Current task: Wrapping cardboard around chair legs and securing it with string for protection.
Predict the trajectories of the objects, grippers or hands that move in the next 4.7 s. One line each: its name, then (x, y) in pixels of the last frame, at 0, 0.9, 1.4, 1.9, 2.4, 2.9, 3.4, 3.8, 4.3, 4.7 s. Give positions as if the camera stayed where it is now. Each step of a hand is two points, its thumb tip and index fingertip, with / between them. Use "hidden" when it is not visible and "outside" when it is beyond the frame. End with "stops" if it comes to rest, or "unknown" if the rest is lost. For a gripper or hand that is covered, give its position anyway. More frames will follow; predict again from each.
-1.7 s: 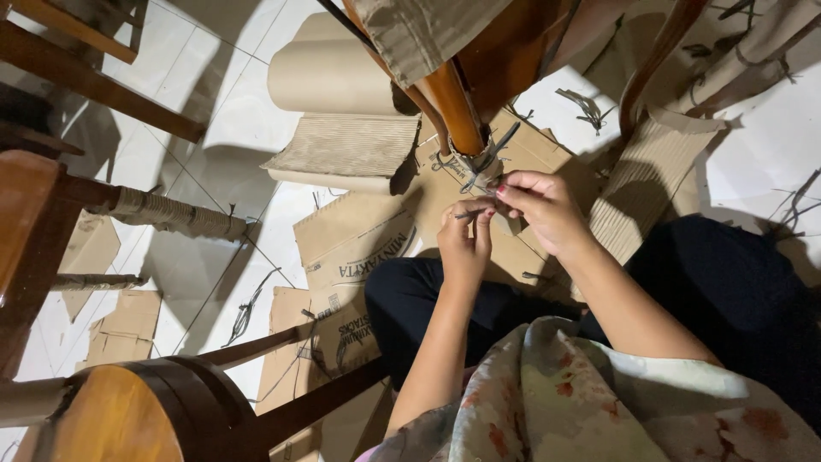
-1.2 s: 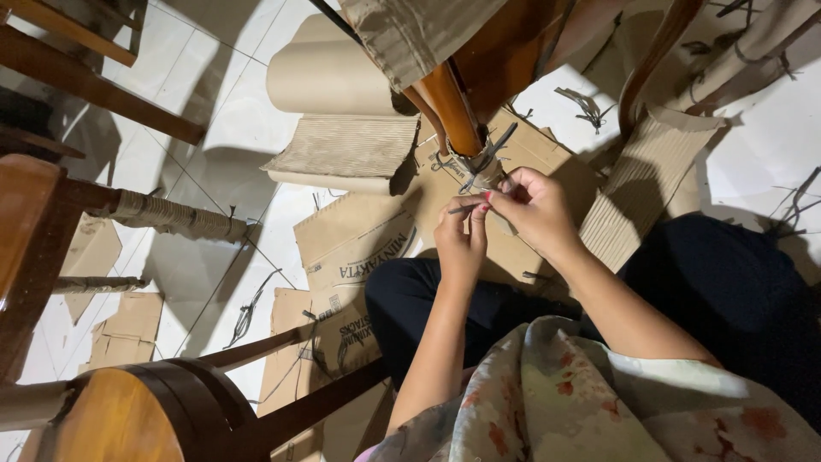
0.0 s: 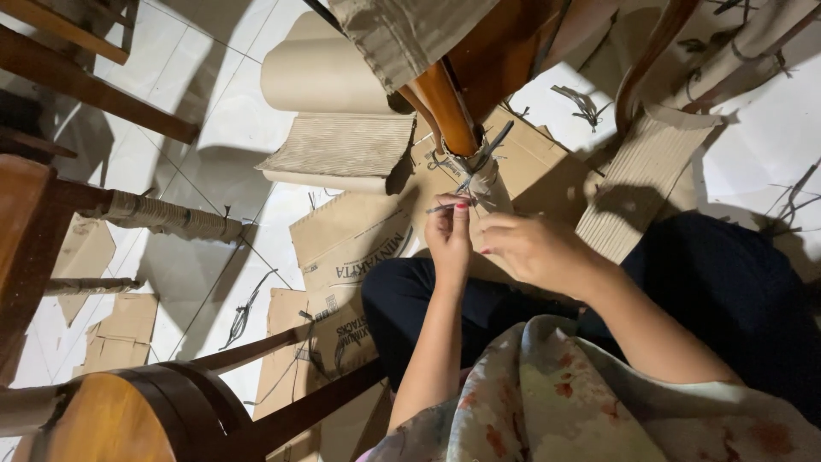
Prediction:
dark raffia string piece: (464, 201) (472, 193) stops
left hand: (459, 198)/(466, 203) (455, 195)/(463, 201) (495, 193)/(486, 196) (485, 200)/(484, 198) (480, 195)/(482, 200) (478, 186)/(477, 196) (474, 186)/(469, 191) (482, 202)/(471, 188) (476, 197)/(449, 181) (476, 199)/(452, 185)
right hand: (484, 248)/(484, 257) (513, 184)/(522, 197) (500, 219)/(507, 231) (487, 201)/(482, 192) (508, 188)/(502, 192) (494, 189)/(486, 198) (495, 193)/(484, 194) (493, 186)/(484, 195) (487, 192)/(487, 198) (486, 195)/(487, 198)

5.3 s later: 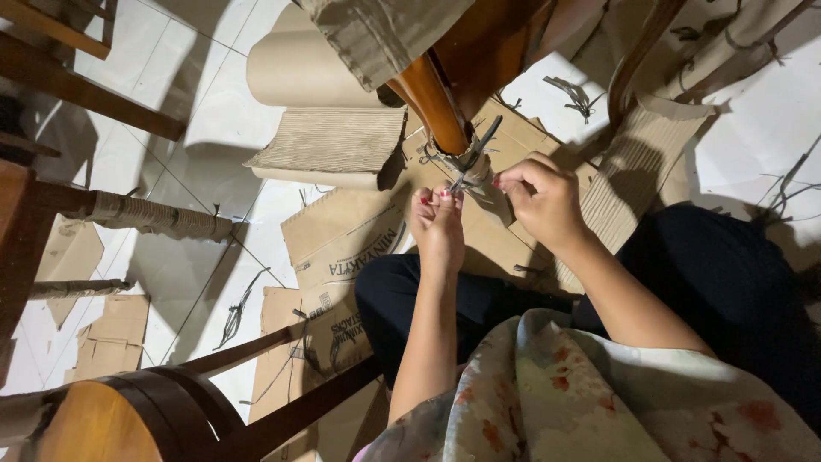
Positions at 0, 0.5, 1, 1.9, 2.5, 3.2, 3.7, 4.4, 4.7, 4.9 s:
dark raffia string piece: hidden hidden hidden (515, 232) (489, 240) (525, 212) (513, 158) (490, 189) (491, 195) (489, 203)
left hand: (446, 191)/(430, 195) (438, 195)/(425, 195) (460, 235)/(449, 222) (523, 252)/(521, 235) (486, 235)/(485, 231) (462, 232)/(467, 236) (457, 225)/(458, 218) (469, 208)/(470, 208) (477, 220)/(476, 222) (483, 234)/(484, 236)
right hand: (499, 176)/(499, 182) (558, 150)/(563, 144) (542, 248)/(542, 234) (499, 225)/(502, 223) (492, 243)/(493, 234) (578, 184)/(585, 174) (572, 157)/(576, 152) (519, 198)/(524, 203) (516, 207)/(521, 206) (513, 213)/(517, 217)

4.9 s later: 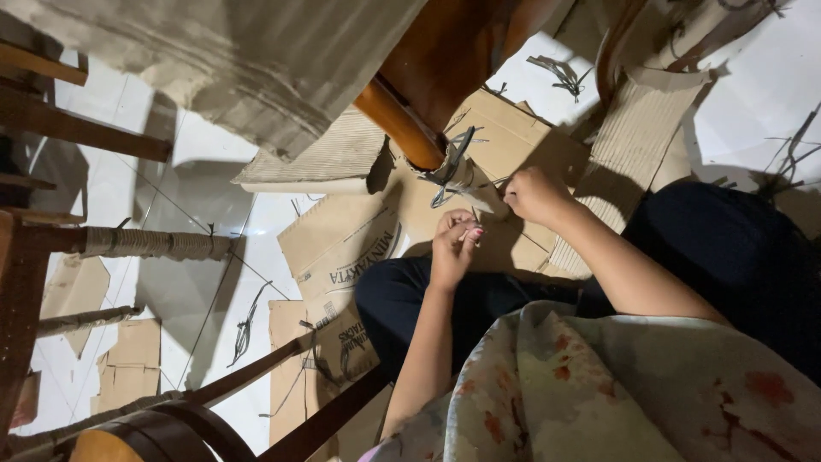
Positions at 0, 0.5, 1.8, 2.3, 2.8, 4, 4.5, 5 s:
dark raffia string piece: (482, 195) (488, 212) (477, 218) (468, 213) (475, 205) (477, 215) (483, 203) (496, 197)
left hand: (479, 229)/(480, 230) (477, 217)/(484, 212) (475, 221)/(480, 225) (472, 213)/(467, 212) (470, 212)/(456, 200) (457, 214)/(461, 213) (458, 219)/(458, 218) (491, 208)/(494, 211)
right hand: (509, 202)/(514, 205) (506, 232)/(515, 236) (484, 218)/(482, 221) (491, 213)/(484, 219) (493, 217)/(491, 218) (498, 213)/(497, 216) (509, 187)/(517, 188) (510, 191)/(515, 188)

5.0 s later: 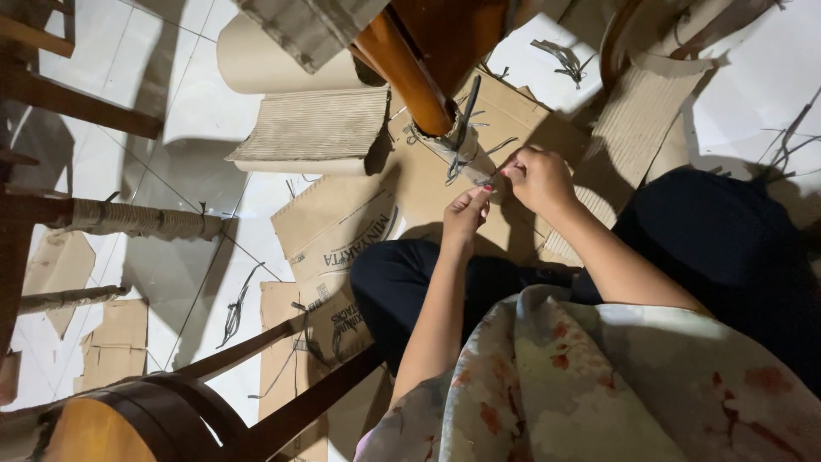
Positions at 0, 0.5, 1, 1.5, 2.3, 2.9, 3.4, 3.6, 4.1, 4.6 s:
dark raffia string piece: (494, 177) (492, 186) (490, 187) (491, 190) (483, 186) (486, 190) (489, 191) stops
right hand: (508, 172)/(513, 168) (498, 203)/(497, 203) (500, 194)/(493, 184) (502, 195)/(503, 192) (493, 187)/(495, 182) (490, 191)/(494, 186) (490, 196)/(493, 191) (490, 199)/(498, 193) (490, 202)/(498, 199) (490, 195)/(498, 190)

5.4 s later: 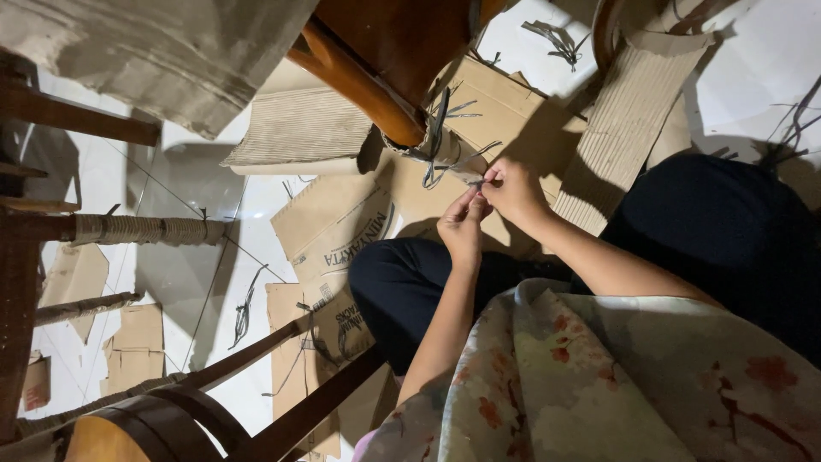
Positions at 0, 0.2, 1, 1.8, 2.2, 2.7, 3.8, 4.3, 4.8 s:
left hand: (480, 196)/(475, 188) (477, 194)/(471, 184) (477, 189)/(477, 189) (469, 187)/(474, 188) (474, 194)/(491, 191) (470, 189)/(487, 184) (476, 188)/(477, 189) stops
right hand: (486, 185)/(488, 178) (481, 190)/(484, 184) (481, 202)/(482, 189) (480, 187)/(476, 184) (483, 191)/(478, 192) (487, 180)/(484, 179) (492, 192)/(484, 187) (474, 189)/(481, 184) (490, 183)/(486, 181)

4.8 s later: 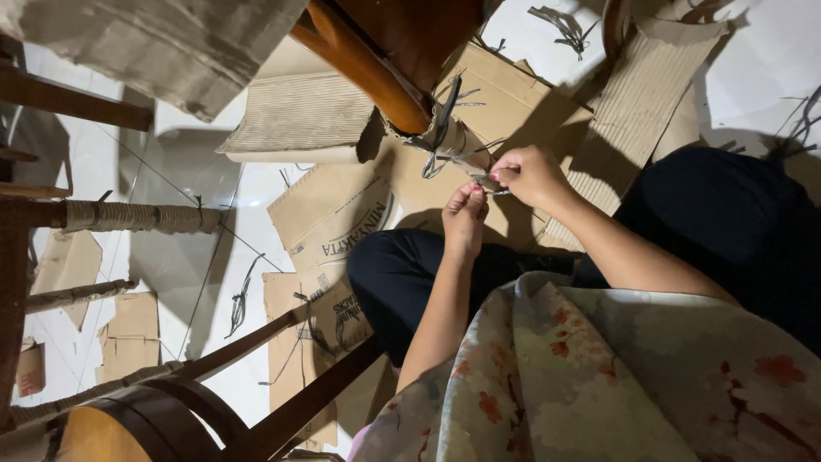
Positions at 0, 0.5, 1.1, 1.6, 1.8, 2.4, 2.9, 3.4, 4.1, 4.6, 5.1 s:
left hand: (480, 187)/(480, 182) (480, 186)/(479, 179) (482, 183)/(476, 176) (483, 178)/(477, 184) (484, 182)/(477, 182) (487, 178)/(473, 178) (482, 186)/(476, 178) (479, 178)/(480, 178) (496, 181)/(476, 175) (482, 192)/(480, 190) (480, 193)/(479, 193)
right hand: (495, 174)/(491, 173) (502, 170)/(501, 165) (491, 192)/(490, 185) (489, 198)/(489, 192) (490, 197)/(492, 191) (490, 194)/(493, 186) (484, 180)/(488, 177) (489, 193)/(489, 192) (494, 178)/(493, 186) (495, 174)/(500, 184) (503, 157)/(511, 164)

